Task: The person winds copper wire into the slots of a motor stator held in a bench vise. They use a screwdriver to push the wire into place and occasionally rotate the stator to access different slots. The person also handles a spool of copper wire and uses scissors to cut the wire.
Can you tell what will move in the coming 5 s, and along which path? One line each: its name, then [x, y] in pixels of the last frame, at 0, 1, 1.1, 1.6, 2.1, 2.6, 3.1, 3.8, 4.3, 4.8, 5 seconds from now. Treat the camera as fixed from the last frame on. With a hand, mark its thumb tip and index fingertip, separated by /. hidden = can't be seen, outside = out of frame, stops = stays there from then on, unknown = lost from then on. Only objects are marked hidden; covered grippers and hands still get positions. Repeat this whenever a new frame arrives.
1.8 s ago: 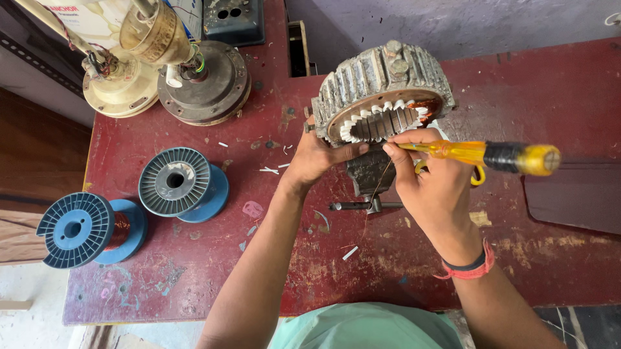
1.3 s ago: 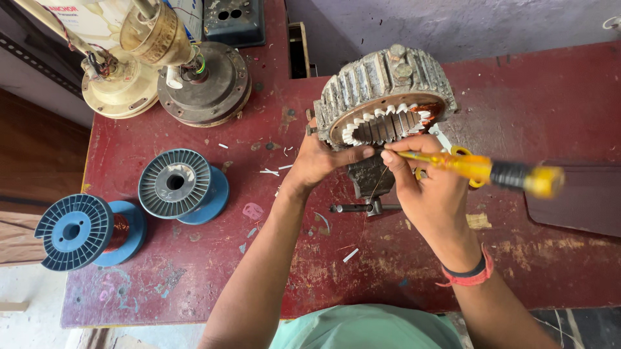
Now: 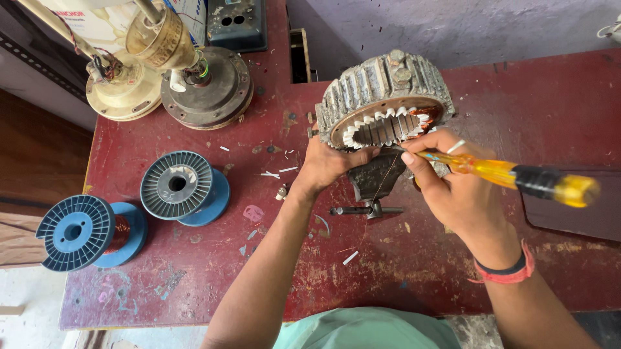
yellow-handled screwdriver: hidden [452, 174] [499, 195] stops
thin copper wire strand: [386, 174] [386, 174] [386, 174] [400, 167] [395, 172] [400, 182] [403, 169] [398, 181] [403, 158] [399, 176] [393, 176]
left hand: [377, 154]/[373, 129] [373, 154]/[367, 124] [374, 155]/[367, 125] [379, 152]/[374, 118] [378, 153]/[373, 120] [376, 157]/[374, 129] [381, 155]/[379, 124] [377, 160]/[371, 126] [378, 156]/[373, 125] [378, 160]/[373, 123] [354, 164]/[321, 99]
right hand: [407, 153]/[414, 148] [428, 198]/[447, 187] [424, 173]/[450, 139] [402, 146]/[402, 98] [405, 159]/[415, 146] [403, 237]/[403, 235] [416, 202]/[421, 188] [396, 280]/[394, 277] [402, 165]/[400, 161] [393, 276]/[392, 271] [401, 240]/[402, 234]

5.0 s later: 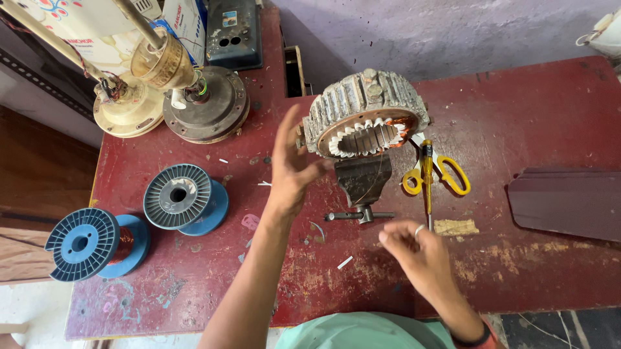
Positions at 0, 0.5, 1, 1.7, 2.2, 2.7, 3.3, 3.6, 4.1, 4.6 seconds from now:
thin copper wire strand: [376, 179] [371, 187] [378, 204] [384, 174] [387, 176] [378, 156] [383, 148] [381, 148] [376, 144] [370, 148]
left hand: [329, 168]/[300, 110] [360, 188]/[363, 166] [377, 196]/[381, 176] [371, 194]/[366, 164] [364, 174]/[351, 159] [366, 167]/[361, 163] [251, 87]/[304, 102] [310, 60]/[345, 110] [329, 69]/[348, 95] [334, 83]/[355, 90]
right hand: [385, 240]/[387, 235] [365, 201]/[364, 199] [378, 261]/[382, 260] [421, 192]/[410, 191] [411, 187]/[403, 175] [378, 189]/[381, 152] [369, 181]/[387, 144] [363, 179]/[388, 145] [359, 177]/[382, 148] [355, 178]/[375, 153]

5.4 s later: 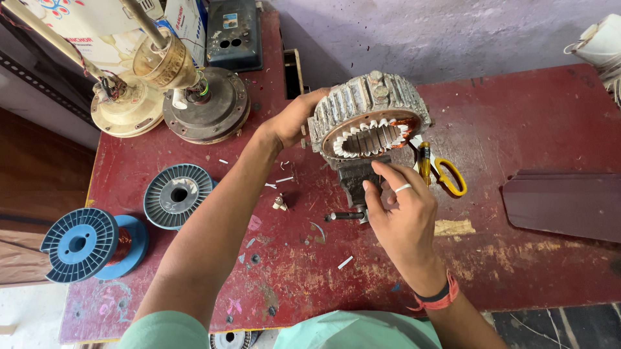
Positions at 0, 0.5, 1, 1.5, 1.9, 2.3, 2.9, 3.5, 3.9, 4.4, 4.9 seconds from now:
thin copper wire strand: [371, 158] [363, 155] [360, 157] [373, 144] [377, 153] [371, 151] [379, 157] stops
left hand: [332, 93]/[349, 99] [330, 95]/[348, 99] [326, 100]/[346, 102] [326, 97]/[346, 100] [324, 89]/[347, 102] [329, 85]/[354, 104] [333, 83]/[355, 96] [337, 92]/[354, 98] [308, 151]/[321, 106] [368, 159]/[357, 135] [366, 162]/[359, 140]
right hand: [369, 184]/[375, 164] [367, 169]/[369, 157] [362, 168]/[365, 157] [376, 158]/[377, 143] [376, 163]/[383, 155] [373, 160]/[374, 151] [376, 171]/[383, 162] [381, 169]/[386, 162] [382, 167]/[387, 160] [378, 166]/[384, 161] [377, 162]/[385, 160]

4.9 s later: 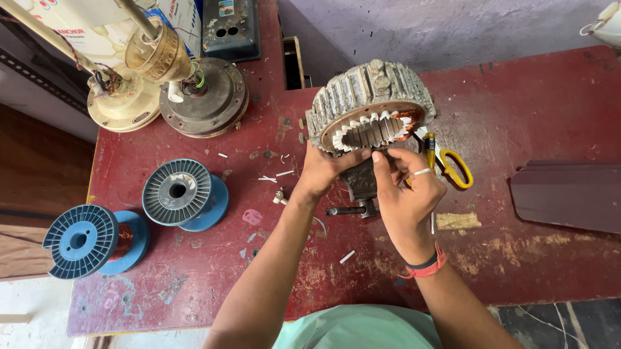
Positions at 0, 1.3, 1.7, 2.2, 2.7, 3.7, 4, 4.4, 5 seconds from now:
right hand: [379, 155]/[387, 152] [382, 152]/[381, 157] [382, 150]/[382, 157] [381, 151]/[379, 166] [379, 149]/[382, 153] [390, 163]/[392, 175] [391, 165]/[391, 178] [389, 164]/[391, 175] [388, 154]/[389, 166]

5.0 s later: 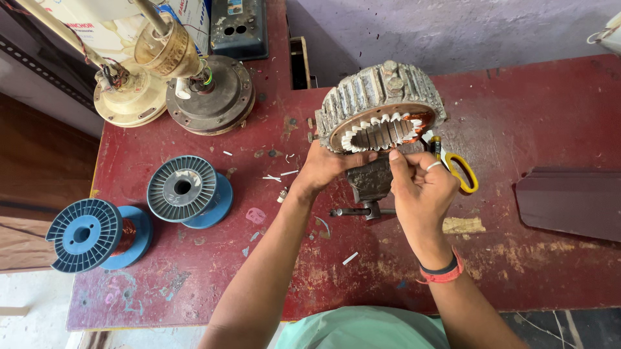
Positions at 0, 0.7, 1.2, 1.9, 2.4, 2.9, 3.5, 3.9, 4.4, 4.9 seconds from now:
yellow-handled screwdriver: [437, 152] [437, 152] [437, 152] [437, 152] [433, 177] [542, 160] [458, 140] [439, 145] [433, 173] [441, 124]
right hand: [395, 154]/[396, 166] [398, 156]/[437, 133] [388, 152]/[391, 115] [425, 146]/[431, 137] [430, 187]/[441, 175] [502, 165]/[511, 156] [419, 140]/[431, 136] [409, 144]/[422, 143] [403, 162]/[427, 155] [409, 132]/[430, 124]

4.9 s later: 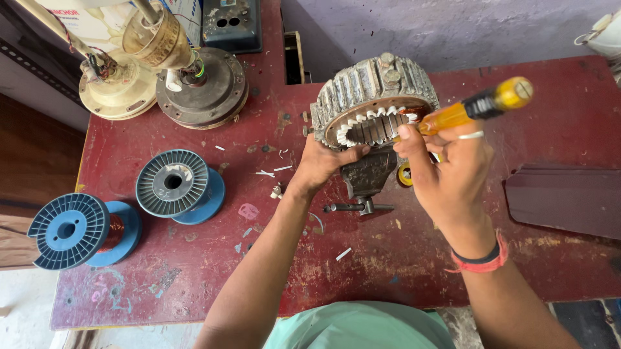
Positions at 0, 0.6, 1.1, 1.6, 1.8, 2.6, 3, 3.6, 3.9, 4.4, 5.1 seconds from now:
yellow-handled screwdriver: [444, 119] [454, 141] [440, 123] [499, 156] [538, 165] [433, 206] [431, 206] [431, 206] [431, 206] [431, 206] hidden
blue wire spool with grey-white top: [180, 186] [180, 186] [180, 186] [180, 186] [180, 186] [193, 180] [210, 202] [214, 198] [101, 225] [188, 200] [190, 201]
left hand: [367, 153]/[364, 126] [367, 153]/[364, 128] [367, 154]/[364, 127] [368, 152]/[365, 126] [366, 155]/[364, 124] [219, 201]/[190, 167] [217, 212]/[199, 175] [197, 216]/[183, 174] [102, 208]/[104, 169] [213, 206]/[186, 168] [344, 173]/[315, 98]
right hand: [407, 130]/[428, 122] [411, 141]/[427, 135] [405, 133]/[418, 129] [461, 150]/[479, 144] [502, 152]/[506, 153] [438, 194]/[451, 193] [315, 246]/[320, 230] [307, 264]/[298, 257] [394, 266]/[391, 267] [394, 295]/[393, 277] [385, 163]/[400, 157]

